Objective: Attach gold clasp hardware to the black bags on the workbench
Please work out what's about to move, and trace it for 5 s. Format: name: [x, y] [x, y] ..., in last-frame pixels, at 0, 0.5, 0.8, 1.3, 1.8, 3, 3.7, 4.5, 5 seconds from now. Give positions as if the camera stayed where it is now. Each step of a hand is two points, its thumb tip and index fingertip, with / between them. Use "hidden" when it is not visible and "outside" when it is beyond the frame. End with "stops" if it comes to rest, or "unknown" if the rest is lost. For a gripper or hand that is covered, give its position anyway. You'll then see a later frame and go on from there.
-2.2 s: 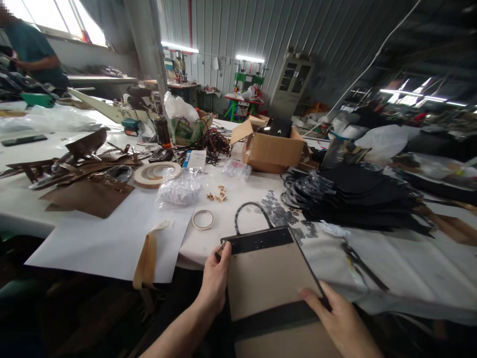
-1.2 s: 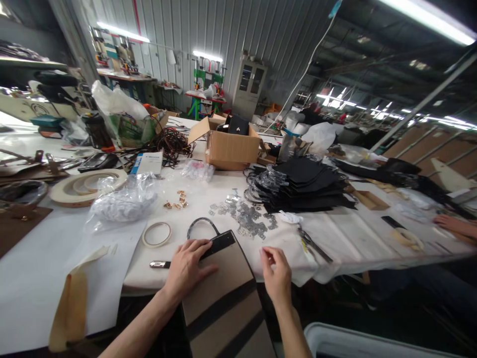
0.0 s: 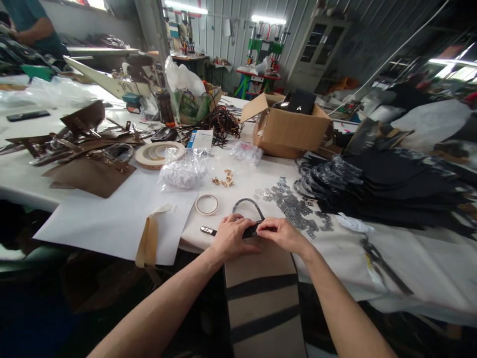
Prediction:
black and tan bag panel with handle: [262, 285] [262, 284] [262, 285] [261, 285] [263, 284] [264, 274] [264, 275] [263, 285] [263, 286]
small metal backing plate: hidden hidden hidden hidden hidden hidden [323, 224] [288, 227] [274, 227]
left hand: [260, 253]/[256, 224] [260, 253]/[256, 226] [262, 252]/[256, 225] [261, 252]/[256, 225] [259, 249]/[259, 224] [279, 230]/[276, 226] [278, 230]/[275, 228] [283, 242]/[273, 224] [284, 237]/[273, 225]
right hand: [258, 232]/[256, 233] [256, 230]/[254, 232] [256, 231]/[256, 233] [257, 231]/[254, 233] [315, 239]/[311, 232] [338, 220]/[330, 216] [326, 221]/[326, 221] [290, 223]/[288, 225] [276, 226]/[276, 230]

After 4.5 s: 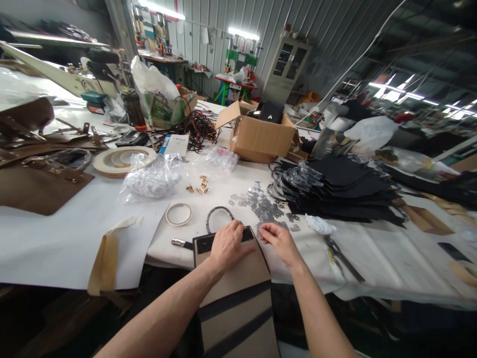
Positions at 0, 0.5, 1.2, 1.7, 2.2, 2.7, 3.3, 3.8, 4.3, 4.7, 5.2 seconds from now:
black and tan bag panel with handle: [235, 297] [234, 298] [234, 294] [233, 291] [232, 298] [229, 302] [228, 302] [226, 303] [229, 300] [233, 299] [236, 298]
small metal backing plate: [260, 233] [247, 233] stops
small metal backing plate: hidden hidden hidden hidden [279, 217] [236, 239] [205, 247] [200, 250] [203, 248] stops
long flat metal tool: [344, 261] [344, 261] [344, 261] [344, 261] [344, 261] [344, 261] [344, 261] [344, 261] [344, 261] [344, 261] [344, 243]
left hand: [255, 248]/[246, 231] [256, 243]/[245, 232] [252, 246]/[248, 232] [249, 246]/[248, 229] [215, 254]/[216, 240] [206, 257]/[204, 247] [207, 264]/[202, 244] [206, 264]/[201, 243] [206, 261]/[203, 236] [231, 260]/[246, 243] [246, 262]/[249, 242]
right hand: [260, 229]/[260, 230] [248, 232]/[249, 236] [261, 220]/[261, 222] [264, 213]/[265, 216] [280, 206]/[280, 212] [236, 238]/[238, 234] [206, 245]/[207, 248] [204, 245]/[203, 246] [218, 242]/[222, 232] [333, 240]/[339, 238] [339, 240]/[337, 241]

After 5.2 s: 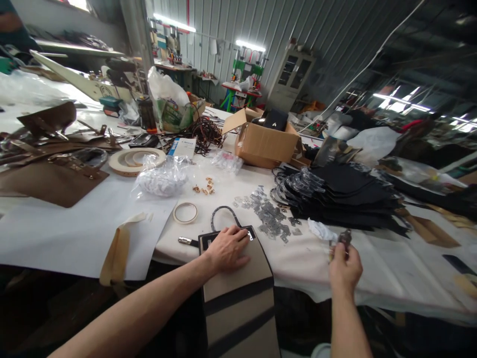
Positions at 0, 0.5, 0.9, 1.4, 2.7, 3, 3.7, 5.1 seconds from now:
long flat metal tool: [345, 246] [276, 238] [271, 235] [263, 226] [274, 226] [269, 224] [255, 228] [253, 247]
left hand: [250, 260]/[252, 241] [248, 262]/[252, 242] [248, 260]/[250, 243] [251, 252]/[247, 231] [253, 254]/[248, 229] [254, 253]/[248, 228] [252, 251]/[247, 232] [230, 246]/[233, 240]
right hand: [339, 243]/[338, 244] [286, 223]/[281, 239] [277, 220]/[272, 237] [271, 212]/[270, 228] [277, 211]/[275, 225] [274, 209]/[274, 225] [254, 213]/[256, 229] [260, 235]/[257, 251]

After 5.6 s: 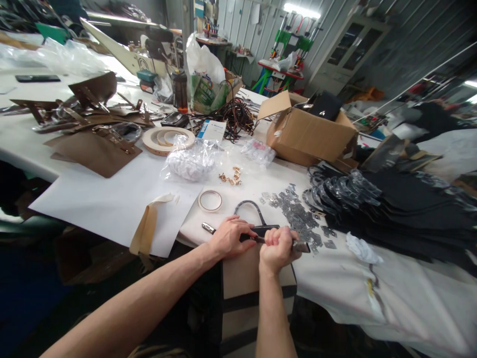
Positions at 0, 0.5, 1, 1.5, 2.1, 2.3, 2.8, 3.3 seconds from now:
long flat metal tool: [281, 243] [284, 228] [284, 237] [303, 249] [277, 245] [270, 242] [273, 239] [277, 235]
right hand: [284, 226]/[281, 245] [284, 208]/[286, 228] [289, 219]/[289, 239] [300, 226]/[300, 250] [282, 227]/[278, 247] [273, 226]/[269, 244] unknown

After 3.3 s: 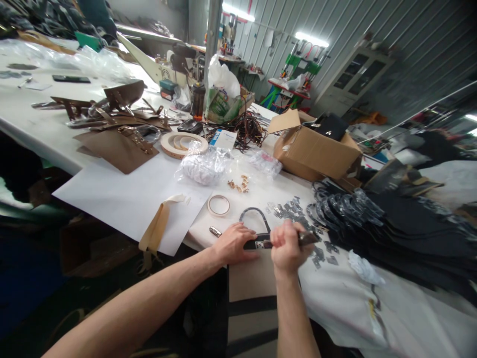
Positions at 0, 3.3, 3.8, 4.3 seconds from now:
black and tan bag panel with handle: [263, 303] [271, 306] [246, 280] [246, 280]
long flat metal tool: [288, 241] [423, 301] hidden hidden
left hand: [259, 257]/[260, 242] [242, 259]/[252, 238] [205, 261]/[211, 241] [166, 187]/[160, 198]
right hand: [289, 220]/[290, 241] [396, 280]/[399, 287] unknown

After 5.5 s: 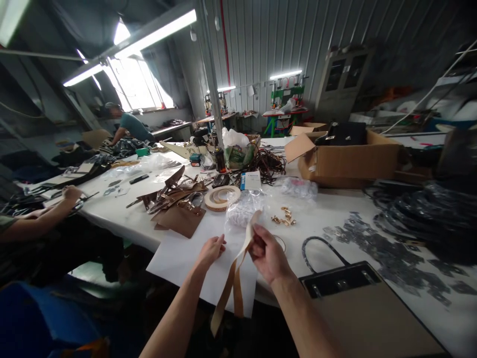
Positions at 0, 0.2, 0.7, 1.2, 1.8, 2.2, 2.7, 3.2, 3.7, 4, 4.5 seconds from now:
tan tape backing strip: [236, 268] [243, 290] outside outside outside outside hidden hidden hidden hidden hidden
small piece of beige tape: hidden hidden hidden hidden [196, 282] [290, 331] [319, 357] [314, 350] [311, 327] [316, 308] [323, 319]
small piece of beige tape: hidden hidden hidden hidden hidden hidden hidden [381, 282] [366, 276] [364, 277] [375, 292]
left hand: [225, 232]/[227, 245] [223, 241]/[236, 246] outside outside [180, 286]/[189, 255] [283, 333]/[285, 290] [320, 357]/outside [316, 338]/[320, 346] [309, 322]/[314, 335] [320, 316]/[308, 290] [319, 328]/[311, 279]
right hand: [254, 226]/[259, 239] [245, 263]/[245, 269] outside outside unknown

